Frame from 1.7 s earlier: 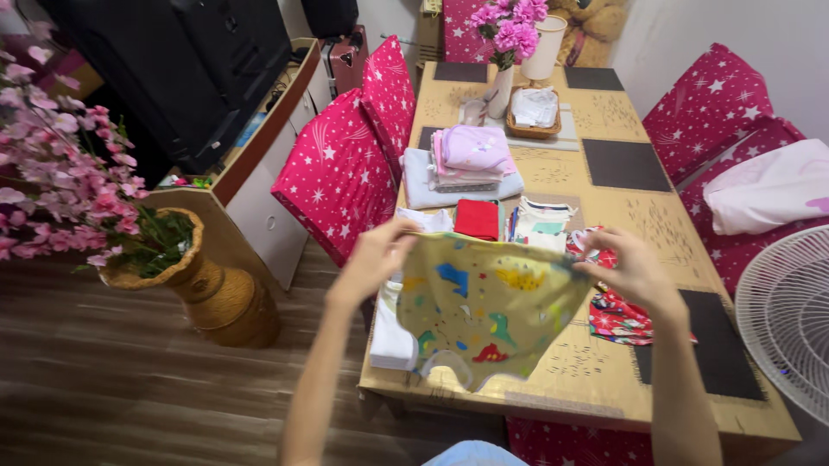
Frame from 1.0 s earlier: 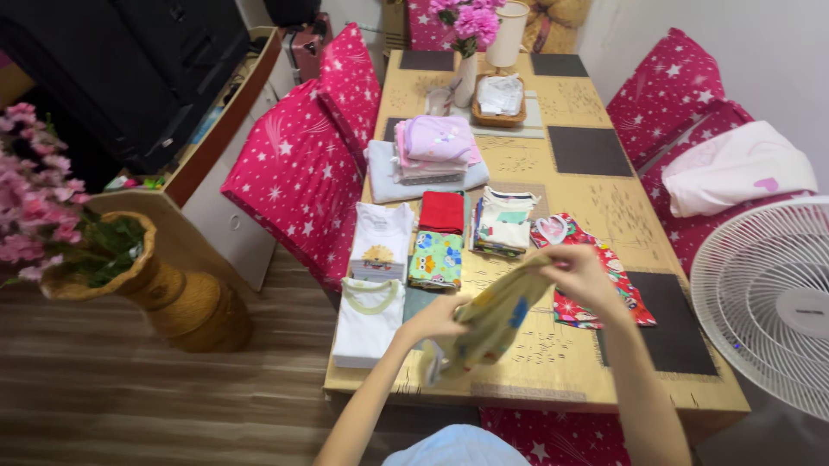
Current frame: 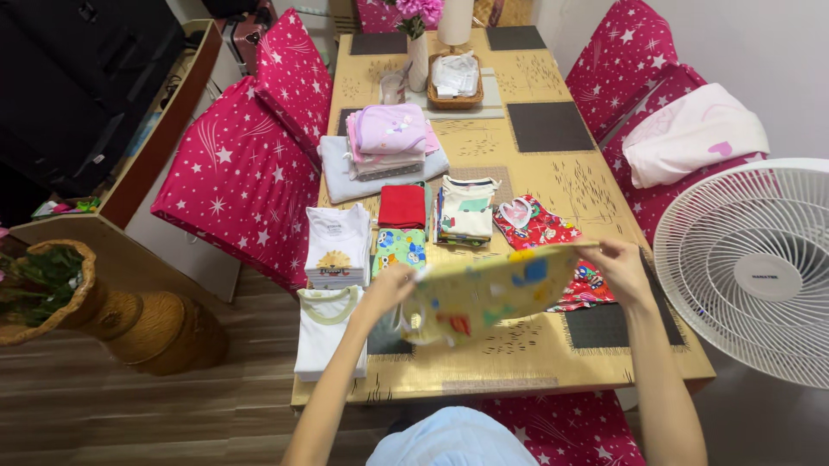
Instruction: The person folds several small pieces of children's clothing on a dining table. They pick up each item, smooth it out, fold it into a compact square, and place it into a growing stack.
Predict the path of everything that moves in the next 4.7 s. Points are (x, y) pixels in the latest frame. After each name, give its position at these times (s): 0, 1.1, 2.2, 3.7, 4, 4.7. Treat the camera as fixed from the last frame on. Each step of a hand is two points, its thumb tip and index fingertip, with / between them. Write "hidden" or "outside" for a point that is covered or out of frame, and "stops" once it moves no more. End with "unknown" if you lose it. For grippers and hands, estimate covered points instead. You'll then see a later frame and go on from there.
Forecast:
yellow-green dinosaur tank top: (487, 295) (473, 333) (493, 318) (507, 304) (502, 303) (492, 324)
red cartoon-print tank top: (549, 238) (549, 238) (597, 213) (588, 259) stops
left hand: (417, 280)/(418, 271) (410, 344)/(418, 336) (527, 263)/(526, 263) (539, 238)/(541, 234) (526, 266)/(530, 251) (460, 397)/(463, 381)
right hand: (580, 248)/(577, 242) (541, 359)/(538, 356) (596, 282)/(616, 274) (580, 332)/(582, 331) (581, 338)/(590, 334) (568, 390)/(566, 370)

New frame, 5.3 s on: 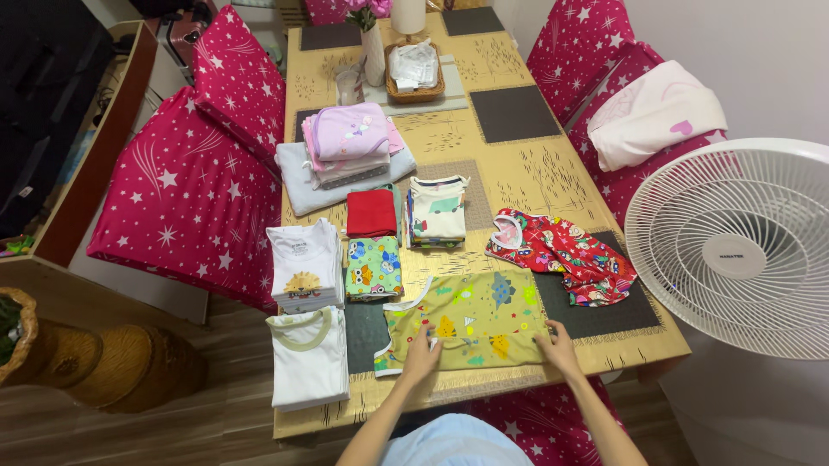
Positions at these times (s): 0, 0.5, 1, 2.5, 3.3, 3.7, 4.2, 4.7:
left hand: (442, 341)/(433, 324) (436, 341)/(429, 324) (460, 361)/(467, 341) (445, 372)/(441, 345) (437, 290)/(439, 281) (433, 328)/(440, 317) (442, 333)/(440, 327) (455, 334)/(452, 310)
right hand: (532, 331)/(542, 316) (535, 324)/(542, 325) (508, 342)/(515, 323) (520, 344)/(527, 325) (522, 284)/(522, 276) (533, 316)/(534, 310) (527, 321)/(529, 308) (498, 319)/(502, 294)

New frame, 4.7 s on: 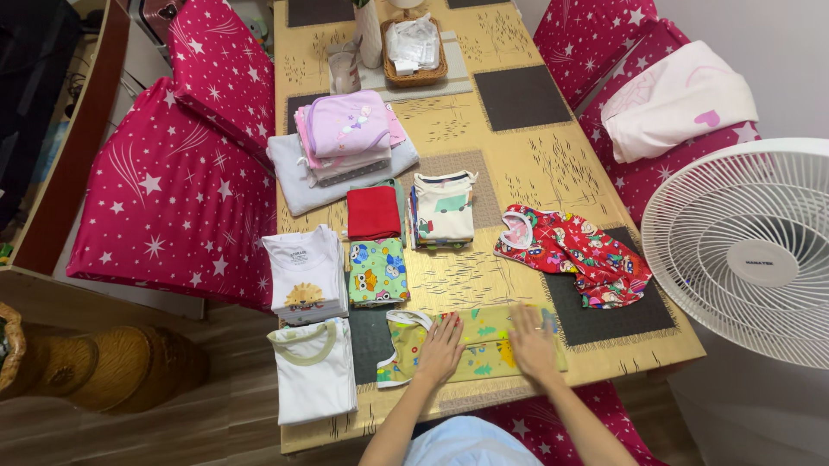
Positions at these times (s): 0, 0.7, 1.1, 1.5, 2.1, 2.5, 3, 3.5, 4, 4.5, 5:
yellow-green dinosaur tank top: (479, 344) (480, 346) (480, 347) (483, 353) (480, 348) (494, 342) (511, 339) (498, 346) (452, 330) stops
left hand: (464, 347)/(459, 320) (423, 341)/(414, 317) (388, 357)/(370, 342) (393, 387)/(393, 372) (407, 360)/(409, 326) (408, 327)/(414, 319) (493, 301)/(493, 297) (448, 337)/(447, 328) (414, 348)/(408, 342) (437, 334)/(433, 334) (429, 329)/(431, 323)
right hand: (508, 330)/(512, 303) (538, 327)/(553, 326) (558, 328)/(574, 317) (436, 387)/(435, 379) (403, 374)/(402, 366) (430, 377)/(433, 370) (516, 354)/(518, 350) (511, 349)/(524, 341) (452, 339)/(454, 333) (435, 344)/(434, 353) (443, 333)/(442, 336)

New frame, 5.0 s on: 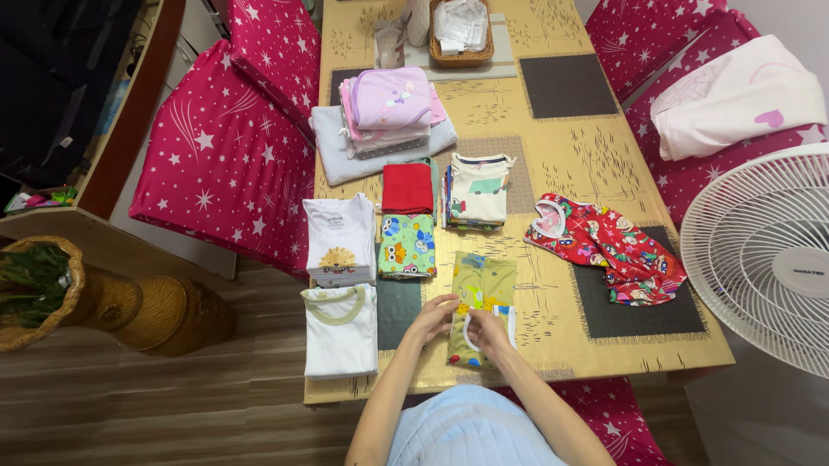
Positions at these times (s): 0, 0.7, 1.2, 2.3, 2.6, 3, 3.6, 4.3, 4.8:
yellow-green dinosaur tank top: (483, 307) (482, 308) (480, 309) (485, 329) (492, 318) (490, 314) stops
left hand: (457, 303)/(458, 298) (457, 293)/(456, 292) (458, 305)/(462, 291) (455, 356)/(456, 349) (466, 293)/(457, 285) (467, 293)/(455, 289) (465, 282)/(459, 282) (484, 302)/(488, 286) (477, 301)/(471, 279)
right hand: (469, 308)/(469, 311) (502, 306)/(507, 292) (503, 313)/(509, 295) (516, 364)/(514, 361) (525, 299)/(519, 296) (511, 298)/(525, 288) (520, 294)/(526, 298) (494, 308)/(499, 287) (497, 309)/(514, 289)

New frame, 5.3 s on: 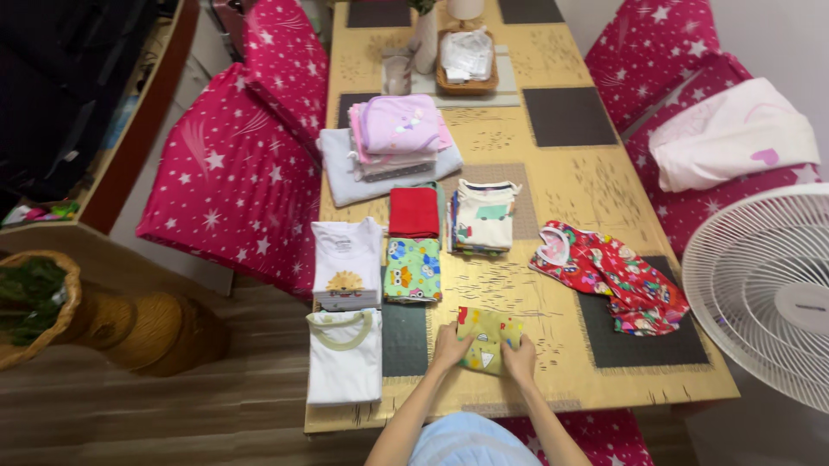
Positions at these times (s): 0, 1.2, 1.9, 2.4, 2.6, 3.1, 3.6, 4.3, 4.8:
yellow-green dinosaur tank top: (486, 340) (409, 267) (420, 266) stops
red cartoon-print tank top: (613, 273) (613, 273) (613, 273) (613, 273) (613, 273) (561, 299) (548, 294) (556, 320) (559, 312)
left hand: (474, 337)/(463, 325) (419, 289)/(407, 287) (436, 298)/(424, 282) (538, 303)/(542, 276) (556, 313)/(562, 290) (524, 349)/(529, 329) (520, 340)/(512, 324) (552, 285)/(548, 273) (490, 252)/(506, 243)
right hand: (501, 337)/(511, 330) (412, 243)/(408, 226) (445, 293)/(444, 272) (581, 301)/(596, 283) (604, 326)/(624, 306) (528, 351)/(526, 332) (554, 346)/(552, 341) (594, 300)/(588, 296) (653, 312)/(645, 301)

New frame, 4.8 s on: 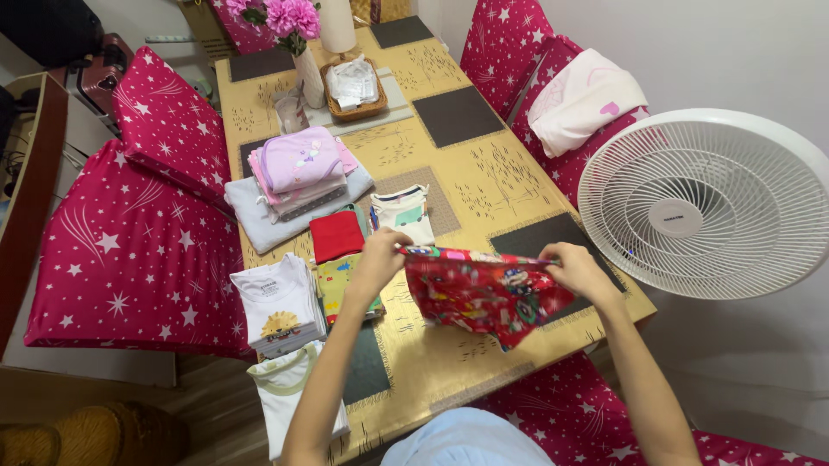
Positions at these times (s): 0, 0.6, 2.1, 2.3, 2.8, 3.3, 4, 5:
red cartoon-print tank top: (483, 291) (481, 267) (467, 301) (479, 302) (496, 309) (463, 335) (468, 350) (435, 304)
left hand: (397, 253)/(409, 240) (383, 244)/(396, 238) (395, 335)/(394, 333) (424, 358)/(426, 359) (453, 336)/(450, 311) (453, 366)/(449, 369) (415, 314)/(414, 293) (384, 356)/(389, 337)
right hand: (551, 267)/(544, 259) (582, 262)/(571, 256) (515, 362)/(520, 359) (548, 340)/(550, 332) (484, 347)/(502, 323) (498, 337)/(502, 321) (532, 298)/(536, 286) (516, 324)/(512, 317)

